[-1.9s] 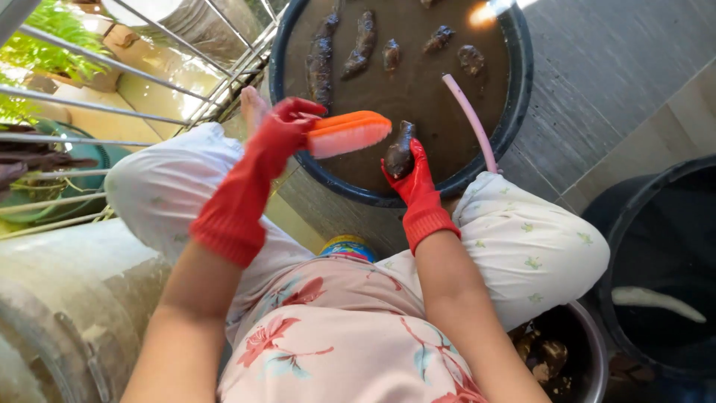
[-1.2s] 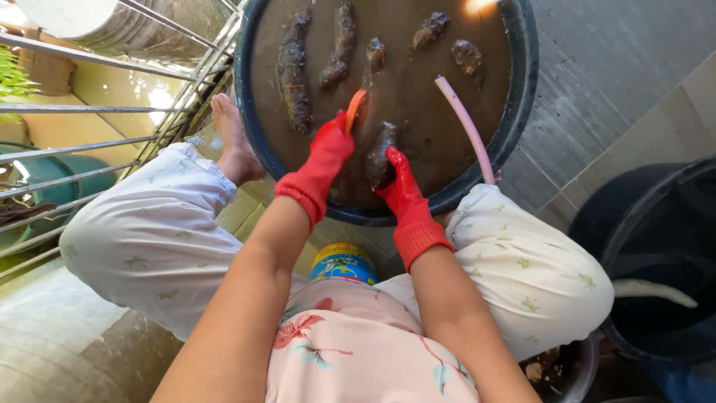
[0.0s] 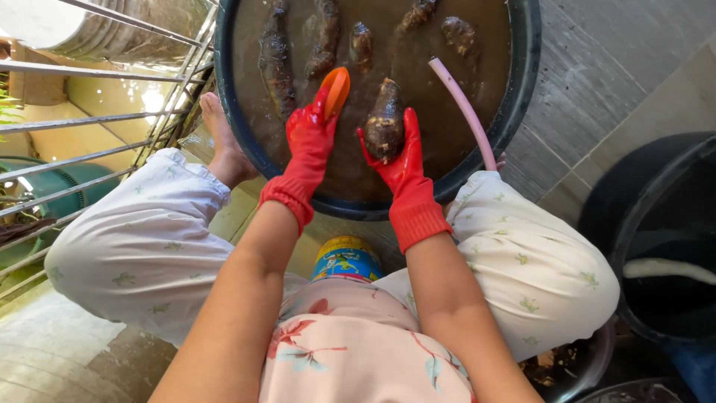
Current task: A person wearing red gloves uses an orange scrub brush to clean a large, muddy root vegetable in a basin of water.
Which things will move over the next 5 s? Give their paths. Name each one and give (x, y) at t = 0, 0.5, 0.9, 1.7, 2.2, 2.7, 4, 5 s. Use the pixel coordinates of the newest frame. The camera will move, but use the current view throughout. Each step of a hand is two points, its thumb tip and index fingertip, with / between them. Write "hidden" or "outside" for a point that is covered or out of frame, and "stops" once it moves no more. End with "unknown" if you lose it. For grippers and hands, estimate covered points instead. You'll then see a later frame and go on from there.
orange scrub brush: (335, 93) (375, 145) (360, 71) (348, 107) (387, 126) (380, 145) (336, 83) (352, 107)
stubby tapered root vegetable: (384, 121) (391, 108) (376, 140) (385, 137) (381, 99) (378, 113) (379, 142) (388, 140)
left hand: (339, 118)/(329, 86) (381, 165)/(363, 133) (371, 100)/(353, 67) (353, 129)/(337, 100) (395, 150)/(371, 120) (383, 157)/(367, 131) (348, 93)/(334, 88) (356, 125)/(339, 107)
right hand: (409, 109)/(381, 114) (401, 114)/(379, 119) (392, 123)/(369, 129) (402, 123)/(382, 126) (403, 112)/(379, 114) (403, 119)/(382, 124) (409, 125)/(371, 122) (407, 127)/(389, 128)

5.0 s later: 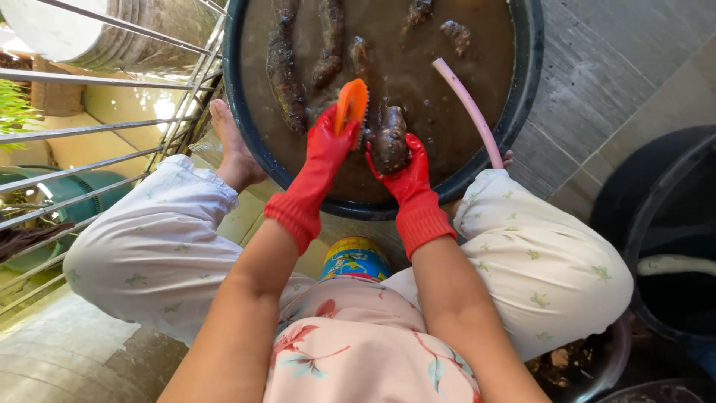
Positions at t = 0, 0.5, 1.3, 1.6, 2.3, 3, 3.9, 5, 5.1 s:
orange scrub brush: (352, 109) (365, 88) (343, 90) (363, 126) (339, 89) (391, 112) (413, 110) (403, 87) (402, 101)
stubby tapered root vegetable: (388, 140) (378, 150) (393, 134) (392, 127) (395, 135) (417, 114) (404, 91) (389, 149) (396, 152)
left hand: (357, 126)/(340, 108) (374, 104)/(357, 96) (347, 123)/(333, 83) (374, 148)/(352, 123) (345, 117)/(332, 92) (400, 137)/(375, 114) (413, 138)/(396, 104) (409, 114)/(389, 90) (408, 124)/(388, 100)
right hand: (406, 126)/(389, 128) (390, 127)/(377, 134) (417, 121)/(389, 120) (415, 121)/(392, 120) (420, 120)/(386, 120) (416, 105)/(396, 109) (425, 112)/(398, 114) (408, 109)/(388, 111) (413, 111)/(394, 111)

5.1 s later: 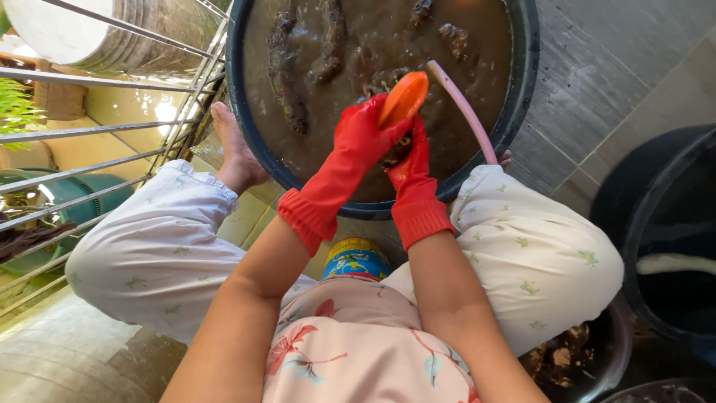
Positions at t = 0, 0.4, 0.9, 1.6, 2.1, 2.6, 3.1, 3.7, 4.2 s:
orange scrub brush: (404, 100) (375, 91) (353, 99) (337, 101) (374, 118) (375, 110) (353, 113) (358, 141) (385, 109)
stubby tapered root vegetable: (398, 150) (391, 126) (386, 138) (388, 136) (381, 150) (383, 144) (399, 136) (419, 120) (410, 126)
left hand: (411, 122)/(390, 99) (378, 121)/(363, 95) (350, 121)/(346, 91) (347, 128)/(332, 94) (364, 138)/(366, 106) (376, 138)/(376, 104) (368, 128)/(350, 110) (357, 157)/(346, 126) (391, 135)/(372, 105)
right hand: (415, 109)/(396, 110) (408, 105)/(389, 109) (390, 137)/(390, 126) (396, 133)/(397, 115) (375, 151)/(389, 116) (370, 155)/(388, 117) (407, 131)/(404, 127) (444, 103)/(412, 103) (432, 104)/(408, 108)

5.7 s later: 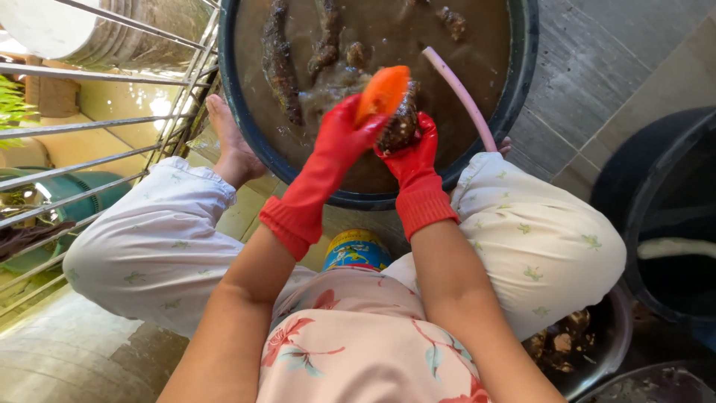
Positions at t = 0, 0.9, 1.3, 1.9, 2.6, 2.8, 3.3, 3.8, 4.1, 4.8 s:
orange scrub brush: (383, 96) (352, 104) (401, 104) (383, 125) (389, 96) (419, 125) (421, 103) (340, 97) (380, 117) (397, 97)
stubby tapered root vegetable: (401, 123) (399, 124) (401, 142) (402, 127) (398, 132) (398, 101) (389, 96) (404, 126) (405, 133) (391, 144)
left hand: (391, 122)/(374, 97) (360, 123)/(348, 107) (401, 122)/(386, 104) (390, 142)/(367, 120) (396, 127)/(378, 103) (413, 152)/(405, 117) (413, 138)/(399, 98) (349, 127)/(329, 100) (391, 145)/(374, 121) (394, 118)/(381, 84)
right hand: (424, 103)/(400, 106) (425, 108)/(396, 109) (418, 98)/(393, 103) (409, 108)/(386, 112) (420, 111)/(397, 112) (418, 107)/(399, 107) (418, 101)/(398, 106) (427, 117)/(398, 117) (427, 109)/(396, 113) (408, 113)/(390, 116)

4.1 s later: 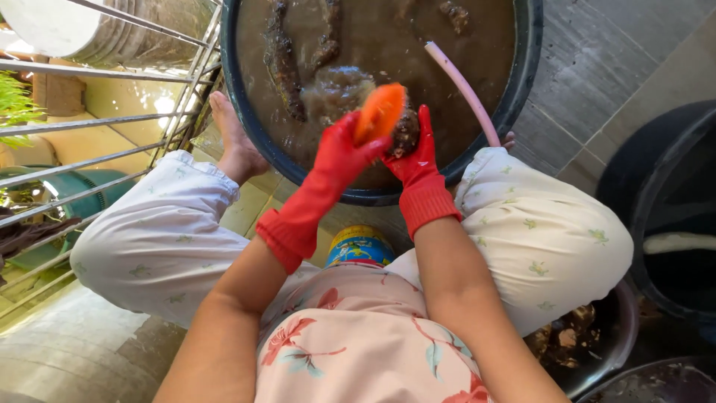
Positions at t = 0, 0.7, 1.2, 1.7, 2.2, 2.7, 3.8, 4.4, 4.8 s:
orange scrub brush: (379, 114) (396, 94) (351, 90) (376, 86) (381, 92) (376, 93) (323, 127) (309, 138) (307, 131)
stubby tapered root vegetable: (404, 130) (390, 141) (393, 133) (389, 137) (392, 138) (397, 122) (400, 118) (373, 119) (370, 105)
left hand: (390, 143)/(373, 118) (393, 116)/(379, 81) (355, 110)/(343, 90) (382, 114)/(363, 86) (379, 116)/(366, 88) (387, 121)/(369, 98) (336, 145)/(310, 131) (317, 147)/(297, 139) (314, 137)/(298, 131)
right hand: (426, 106)/(395, 110) (407, 110)/(389, 114) (413, 115)/(386, 120) (407, 112)/(380, 117) (411, 108)/(387, 114) (418, 106)/(392, 112) (381, 115)/(409, 104) (362, 134)/(386, 99) (372, 72)/(378, 101)

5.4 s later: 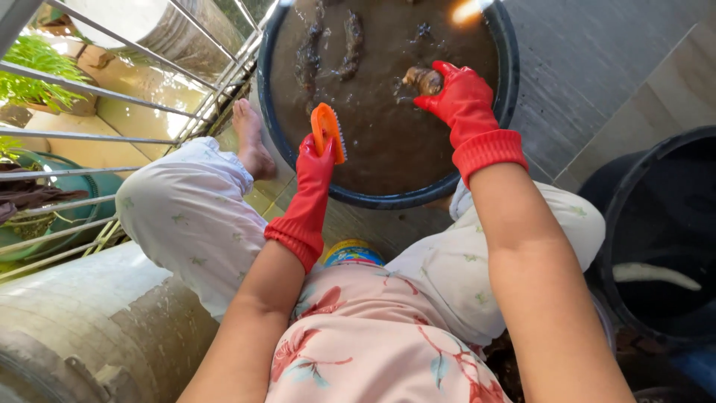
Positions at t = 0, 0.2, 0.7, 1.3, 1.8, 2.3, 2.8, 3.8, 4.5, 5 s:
orange scrub brush: (327, 132) (325, 136) (326, 135) (329, 144) (324, 142) (323, 148) (329, 143) (332, 129) (343, 144) (383, 138)
stubby tapered root vegetable: (423, 81) (446, 75) (574, 171) (552, 349) (556, 314) hidden hidden hidden hidden hidden
long muddy root vegetable: hidden hidden hidden hidden hidden hidden hidden hidden (375, 112) (393, 104)
left hand: (332, 141)/(323, 140) (329, 140)/(319, 139) (330, 140)/(322, 142) (332, 149)/(326, 152) (332, 148)/(318, 144) (328, 148)/(323, 150) (331, 147)/(329, 147) (338, 136)/(324, 133) (342, 149)/(328, 141) (390, 153)/(372, 115)
right hand: (414, 107)/(435, 69) (439, 92)/(458, 60) (575, 186)/(592, 170) (521, 359)/(559, 346) (537, 288)/(558, 294) (555, 296)/(570, 295) (525, 75)/(542, 54) (395, 130)/(410, 120) (365, 111)/(372, 113) (412, 110)/(381, 114)

